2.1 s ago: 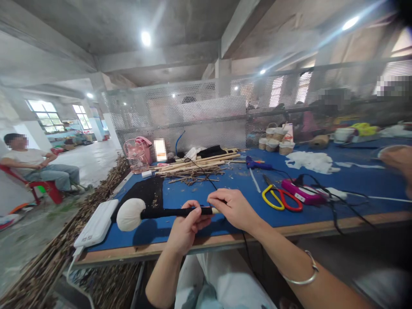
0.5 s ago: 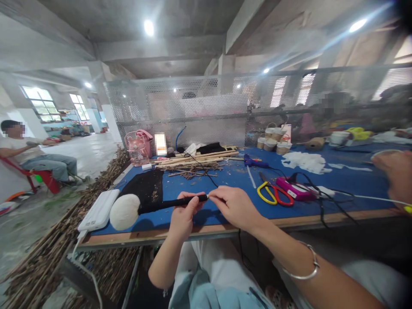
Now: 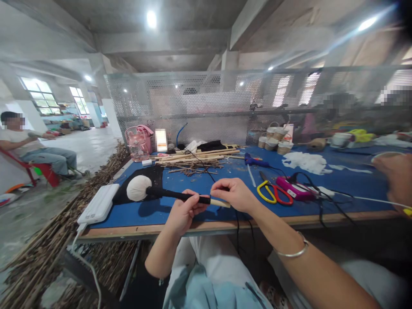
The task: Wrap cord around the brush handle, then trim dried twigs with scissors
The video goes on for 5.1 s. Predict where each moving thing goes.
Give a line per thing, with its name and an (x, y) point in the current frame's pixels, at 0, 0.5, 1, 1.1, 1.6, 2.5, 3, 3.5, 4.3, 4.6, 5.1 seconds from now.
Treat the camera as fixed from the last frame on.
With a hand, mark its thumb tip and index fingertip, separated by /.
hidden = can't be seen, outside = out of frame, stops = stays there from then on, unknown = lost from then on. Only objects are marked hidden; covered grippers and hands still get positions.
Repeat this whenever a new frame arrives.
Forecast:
white-headed brush with black-wrapped handle: (175, 195) (175, 195) (170, 195) (170, 195) (175, 195) (170, 196) (176, 192) (184, 186) (173, 189) (179, 187) (173, 189)
black cord: (238, 227) (235, 233) (236, 239) (235, 237) (235, 231) (235, 237) (232, 244) (238, 247) (239, 250) (237, 242) (235, 252)
left hand: (199, 195)/(195, 197) (193, 193)/(191, 196) (198, 194)/(194, 195) (199, 194)/(194, 196) (197, 194)/(193, 195) (198, 194)/(195, 193) (201, 193)/(198, 194) (207, 195)/(202, 197) (204, 193)/(199, 194) (203, 193)/(199, 194) (194, 188)/(192, 190)
right hand: (210, 193)/(210, 195) (206, 200)/(206, 202) (212, 200)/(206, 202) (213, 196)/(209, 199) (209, 196)/(209, 199) (212, 195)/(209, 198) (214, 196)/(211, 201) (211, 201)/(212, 204) (212, 201)/(206, 201) (213, 191)/(211, 193) (204, 205)/(200, 209)

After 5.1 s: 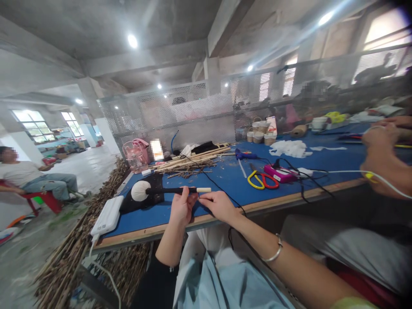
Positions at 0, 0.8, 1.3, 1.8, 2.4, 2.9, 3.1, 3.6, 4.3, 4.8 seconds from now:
white-headed brush with black-wrapped handle: (171, 190) (175, 188) (177, 189) (169, 190) (177, 188) (170, 190) (168, 189) (172, 188) (174, 187) (178, 184)
black cord: (230, 233) (237, 220) (240, 222) (244, 214) (243, 226) (248, 213) (249, 214) (253, 218) stops
left hand: (189, 186)/(188, 189) (195, 190)/(192, 191) (193, 189)/(190, 191) (191, 187)/(188, 189) (195, 189)/(191, 191) (188, 187)/(186, 189) (188, 187)/(186, 189) (193, 188)/(190, 190) (200, 193)/(192, 185) (195, 187)/(195, 186)
right hand: (200, 199)/(198, 204) (204, 190)/(204, 193) (204, 188)/(203, 190) (201, 200)/(199, 205) (204, 192)/(203, 195) (201, 201)/(200, 207) (201, 202)/(199, 207) (205, 190)/(201, 192) stops

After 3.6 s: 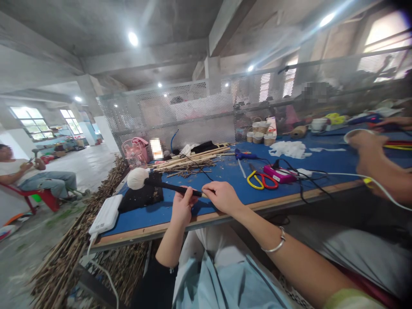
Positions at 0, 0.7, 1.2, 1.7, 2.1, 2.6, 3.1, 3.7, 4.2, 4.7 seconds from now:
white-headed brush with black-wrapped handle: (171, 187) (174, 186) (177, 183) (177, 183) (179, 183) (182, 188) (166, 190) (173, 186) (168, 189) (169, 186)
black cord: (252, 218) (251, 217) (251, 218) (254, 221) (253, 219) (236, 223) (253, 222) (248, 232) (252, 222) (239, 236)
left hand: (193, 187)/(190, 189) (200, 192)/(192, 184) (195, 187)/(194, 186) (203, 194)/(194, 186) (199, 190)/(192, 186) (192, 187)/(190, 189) (188, 186)/(183, 188) (192, 187)/(187, 188) (186, 185)/(182, 187) (193, 187)/(187, 187)
right hand: (205, 190)/(201, 192) (204, 189)/(204, 194) (206, 189)/(203, 193) (206, 189)/(204, 193) (206, 190)/(204, 193) (202, 194)/(204, 196) (198, 200)/(197, 208) (202, 190)/(201, 192) (199, 198)/(193, 199) (204, 193)/(200, 195)

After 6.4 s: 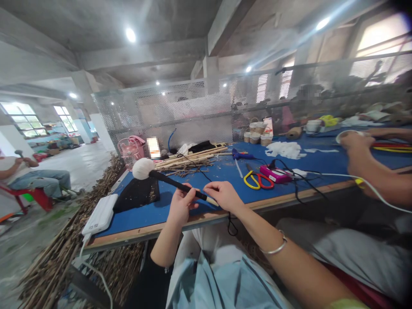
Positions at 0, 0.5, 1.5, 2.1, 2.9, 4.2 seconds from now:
black cord: (230, 225) (230, 231) (228, 218) (226, 226) (226, 222) (204, 189)
right hand: (204, 190)/(203, 193) (198, 198)/(196, 204) (204, 189)/(202, 192) (203, 198)/(200, 204) (203, 199)/(201, 205) (203, 193)/(200, 196)

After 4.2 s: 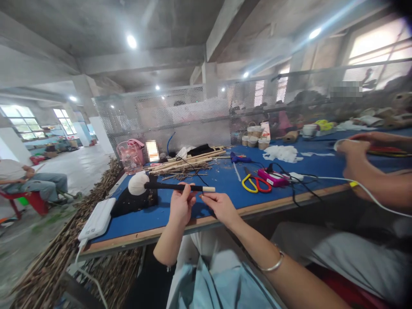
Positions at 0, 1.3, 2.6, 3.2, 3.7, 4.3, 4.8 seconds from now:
white-headed brush with black-wrapped handle: (170, 186) (169, 191) (170, 191) (177, 193) (160, 190) (151, 195) (151, 194)
black cord: (203, 193) (203, 191) (201, 197) (199, 204) (194, 197) (231, 182) (217, 216)
left hand: (191, 186)/(186, 187) (191, 188)/(187, 189) (191, 192)/(186, 190) (192, 197)/(195, 199) (187, 188)/(186, 189) (180, 189)/(178, 192) (182, 189)/(179, 192)
right hand: (202, 198)/(198, 201) (204, 194)/(199, 198) (203, 193)/(204, 199) (198, 200)/(203, 202) (198, 202)/(194, 207) (269, 175)/(262, 176) unknown

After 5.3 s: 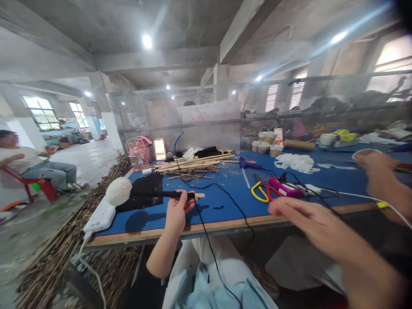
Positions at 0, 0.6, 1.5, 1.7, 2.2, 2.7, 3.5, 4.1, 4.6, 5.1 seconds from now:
white-headed brush with black-wrapped handle: (157, 194) (161, 192) (162, 192) (160, 192) (167, 190) (162, 190) (169, 186) (173, 187) (175, 187) (177, 186)
black cord: (211, 249) (223, 242) (222, 255) (224, 256) (230, 239) (230, 249) (231, 250) stops
left hand: (188, 190)/(185, 192) (189, 192)/(187, 193) (186, 191)/(186, 193) (188, 193)/(187, 194) (191, 194)/(190, 196) (185, 191)/(183, 192) (193, 194)/(190, 195) (195, 195)/(193, 196) (195, 195)/(193, 196) (196, 197)/(195, 199)
right hand: (302, 241)/(289, 230) (201, 200)/(199, 205) (198, 210)/(191, 209) (199, 209)/(195, 212) (200, 196)/(200, 199) (195, 208)/(197, 215) (206, 210)/(204, 199) (204, 208)/(205, 199) stops

